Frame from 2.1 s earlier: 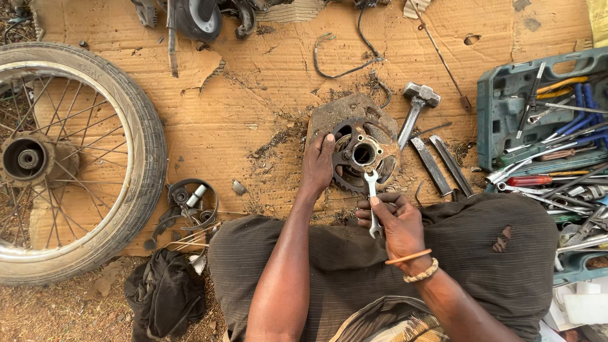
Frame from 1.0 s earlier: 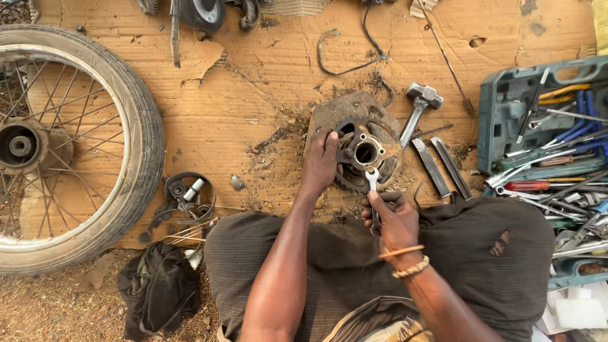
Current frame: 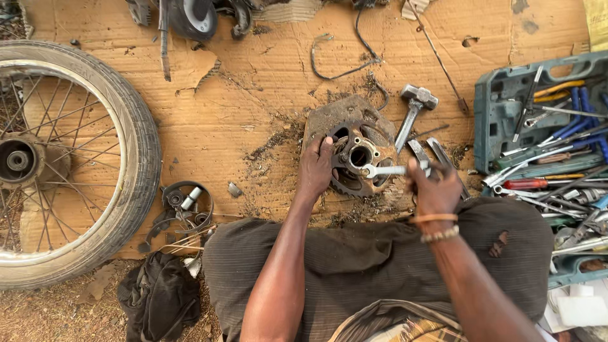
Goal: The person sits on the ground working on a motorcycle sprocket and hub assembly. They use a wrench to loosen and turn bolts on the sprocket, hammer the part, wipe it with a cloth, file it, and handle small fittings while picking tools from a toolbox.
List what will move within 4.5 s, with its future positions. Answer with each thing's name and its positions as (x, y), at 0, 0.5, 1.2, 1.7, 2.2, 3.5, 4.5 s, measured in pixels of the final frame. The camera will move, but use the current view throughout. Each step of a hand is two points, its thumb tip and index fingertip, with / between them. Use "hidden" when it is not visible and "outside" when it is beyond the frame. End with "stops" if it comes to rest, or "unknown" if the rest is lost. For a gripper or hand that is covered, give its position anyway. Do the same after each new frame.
silver open-ended wrench: (394, 170) (387, 161) (376, 145) (380, 190) (422, 192) (407, 199) (400, 190)
left hand: (328, 141)/(319, 135) (334, 144)/(336, 143) (325, 143)/(323, 139) (326, 143)/(326, 143) (351, 177)/(353, 164) (250, 170)/(247, 169) (297, 148)/(299, 145)
right hand: (412, 166)/(425, 165) (306, 182)/(307, 162) (378, 118)/(379, 108) (391, 218)/(383, 210) (407, 197)/(415, 187) (372, 197)/(371, 193) (390, 180)/(385, 181)

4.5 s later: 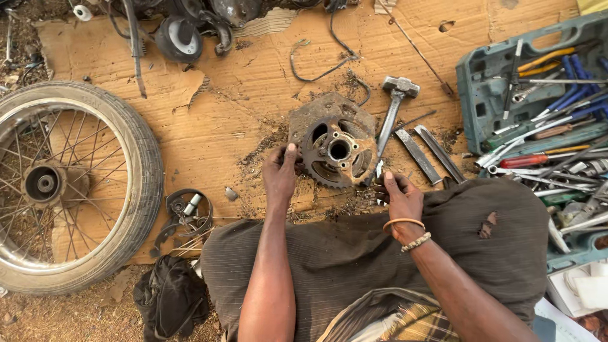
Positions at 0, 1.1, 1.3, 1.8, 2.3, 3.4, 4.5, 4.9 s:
silver open-ended wrench: (380, 177) (373, 192) (373, 192) (373, 192) (373, 192) (373, 192) (384, 179) (393, 185)
dark cloth rag: (172, 296) (172, 296) (188, 282) (149, 253) (274, 165) (293, 184) (209, 130) (209, 130)
left hand: (293, 150)/(296, 147) (207, 197)/(175, 194) (182, 290)/(165, 275) (199, 260)/(166, 248) (229, 206)/(270, 167) (265, 205)/(306, 165) (286, 139)/(283, 133) (311, 126)/(310, 123)
right hand: (387, 172)/(382, 174) (429, 159)/(425, 162) (420, 156)/(418, 157) (285, 179)/(270, 157) (290, 193)/(284, 164) (319, 188)/(302, 163) (383, 197)/(392, 190) (393, 188)/(389, 190)

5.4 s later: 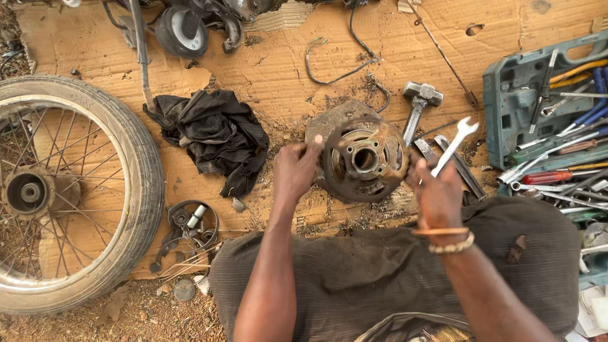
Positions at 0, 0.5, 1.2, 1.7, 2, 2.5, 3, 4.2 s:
silver open-ended wrench: (450, 152) (406, 200) (373, 211) (380, 208) (380, 209) (379, 207) (380, 208) (420, 181)
left hand: (319, 143)/(319, 156) (328, 146)/(326, 138) (329, 144)/(328, 140) (329, 146)/(328, 141) (329, 148)/(328, 143) (329, 144)/(327, 138) (351, 170)/(342, 139) (354, 167)/(359, 153)
right hand: (419, 161)/(427, 163) (414, 211)/(399, 213) (378, 217)/(367, 228) (387, 215)/(379, 227) (387, 216)/(379, 232) (385, 211)/(379, 224) (389, 205)/(388, 205) (398, 218)/(390, 213)

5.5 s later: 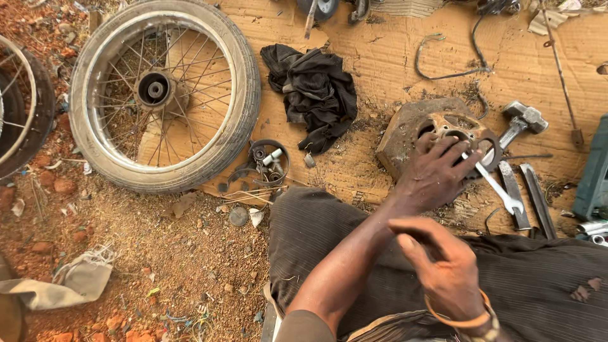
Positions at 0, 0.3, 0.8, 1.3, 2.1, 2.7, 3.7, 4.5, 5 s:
silver open-ended wrench: (494, 185) (476, 201) (482, 196) stops
dark cloth rag: (313, 93) (313, 93) (325, 99) (412, 174) (421, 182) (419, 229) (431, 239) (411, 238) (407, 216)
left hand: (458, 173)/(478, 154) (447, 202)/(478, 168) (323, 115)/(320, 108) (281, 186)/(360, 164) (408, 327)/(417, 278) (409, 277)/(416, 246) (280, 213)/(366, 199) (318, 213)/(397, 181) (397, 242)/(337, 170)
right hand: (401, 241)/(396, 225) (450, 264)/(446, 256) (427, 258)/(421, 247) (437, 169)/(436, 158) (439, 159)/(443, 151) (435, 207)/(436, 197) (483, 201)/(456, 186) (414, 225)/(403, 214) (432, 204)/(424, 184)

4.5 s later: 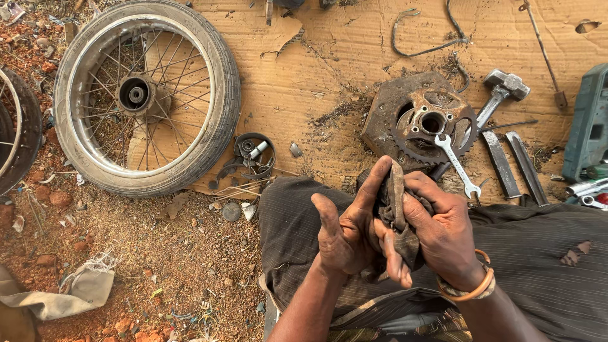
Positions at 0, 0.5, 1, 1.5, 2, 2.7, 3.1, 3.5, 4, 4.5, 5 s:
silver open-ended wrench: (458, 166) (458, 166) (458, 166) (466, 158) (460, 155) (460, 160) (461, 161) (461, 162) (465, 164) (461, 162) (477, 131)
rusty sprocket and hub assembly: (432, 124) (432, 124) (432, 124) (432, 124) (432, 124) (432, 124) (432, 124) (432, 124) (432, 124) (419, 118) (419, 133)
dark cloth rag: (397, 214) (394, 194) (234, 98) (283, 83) (286, 82) (326, 122) (309, 127) (311, 131) (340, 124) (331, 127) (318, 113)
left hand: (305, 199)/(382, 160) (381, 218)/(315, 152) (249, 104)/(216, 95) (353, 108)/(347, 104) (307, 89)/(274, 80) (385, 161)/(372, 141) (406, 191)/(422, 149) (374, 180)/(373, 174) (417, 144)/(418, 109) (400, 162)/(426, 137) (402, 138)/(407, 134)
right hand: (401, 201)/(389, 192) (417, 179)/(409, 160) (393, 243)/(384, 231) (458, 198)/(473, 183) (446, 196)/(462, 178) (432, 194)/(446, 176) (430, 195)/(444, 177) (430, 196)/(445, 178) (434, 193)/(447, 178) (428, 193)/(438, 176) (449, 154)/(447, 143)

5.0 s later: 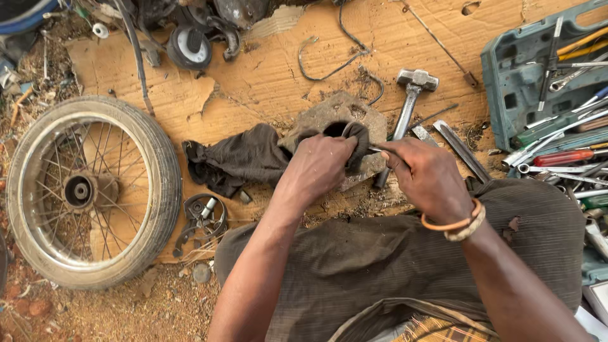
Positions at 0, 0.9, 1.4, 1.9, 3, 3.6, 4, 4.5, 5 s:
silver open-ended wrench: (376, 149) (379, 131) (375, 130) (378, 134) (396, 132) (383, 126) (395, 123) stops
rusty sprocket and hub assembly: (347, 152) (355, 151) (354, 149) (357, 154) (357, 152) (357, 151) stops
left hand: (341, 155)/(345, 150) (355, 114)/(344, 130) (364, 117)/(348, 110) (367, 148)/(349, 140) (375, 147)/(353, 133) (360, 135)/(354, 128) (372, 140)/(355, 130) (373, 138)/(351, 129) (373, 140)/(350, 132)
right hand: (386, 161)/(382, 149) (388, 129)/(387, 124) (386, 128)/(385, 124) (387, 134)/(382, 128) (420, 148)/(416, 140) (361, 136)/(359, 116) (387, 146)/(404, 138) (427, 173)/(437, 164) (454, 179)/(454, 169)

